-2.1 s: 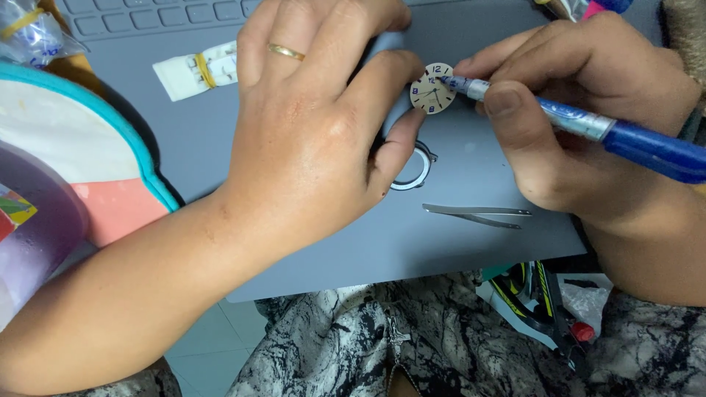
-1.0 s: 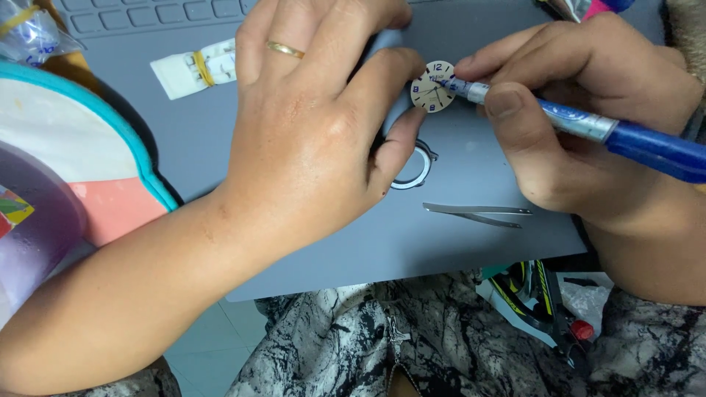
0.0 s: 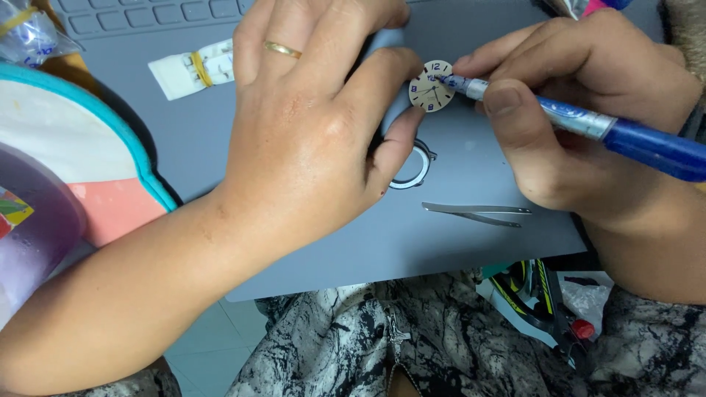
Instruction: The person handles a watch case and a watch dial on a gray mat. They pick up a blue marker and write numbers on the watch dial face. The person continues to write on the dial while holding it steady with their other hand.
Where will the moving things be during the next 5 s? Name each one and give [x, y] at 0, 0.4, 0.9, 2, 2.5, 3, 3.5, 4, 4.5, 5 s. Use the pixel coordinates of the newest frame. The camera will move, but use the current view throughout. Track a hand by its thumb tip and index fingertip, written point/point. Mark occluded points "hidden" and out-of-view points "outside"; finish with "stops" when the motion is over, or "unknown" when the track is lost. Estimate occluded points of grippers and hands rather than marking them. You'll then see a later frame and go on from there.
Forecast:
right hand: [492, 94]/[498, 83] [493, 90]/[500, 83] [499, 86]/[503, 80] [504, 84]/[510, 80] [496, 90]/[505, 79] [499, 85]/[506, 79] [496, 89]/[506, 79] [502, 83]/[508, 76] [500, 82]/[508, 78] [504, 85]/[510, 76]

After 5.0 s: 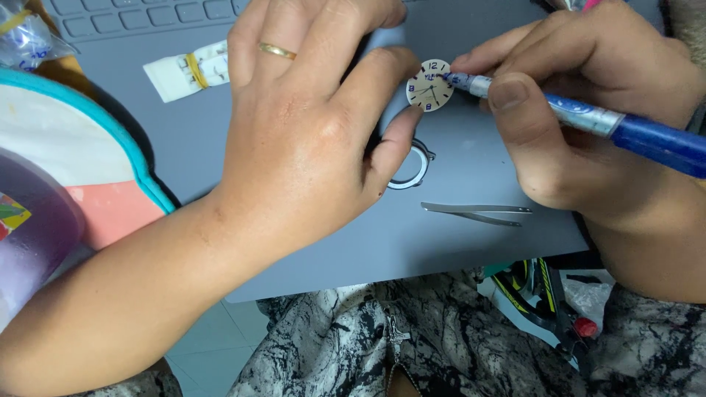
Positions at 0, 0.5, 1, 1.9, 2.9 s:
blue marker: [586, 118] [584, 116] [584, 117] [585, 113] [598, 110]

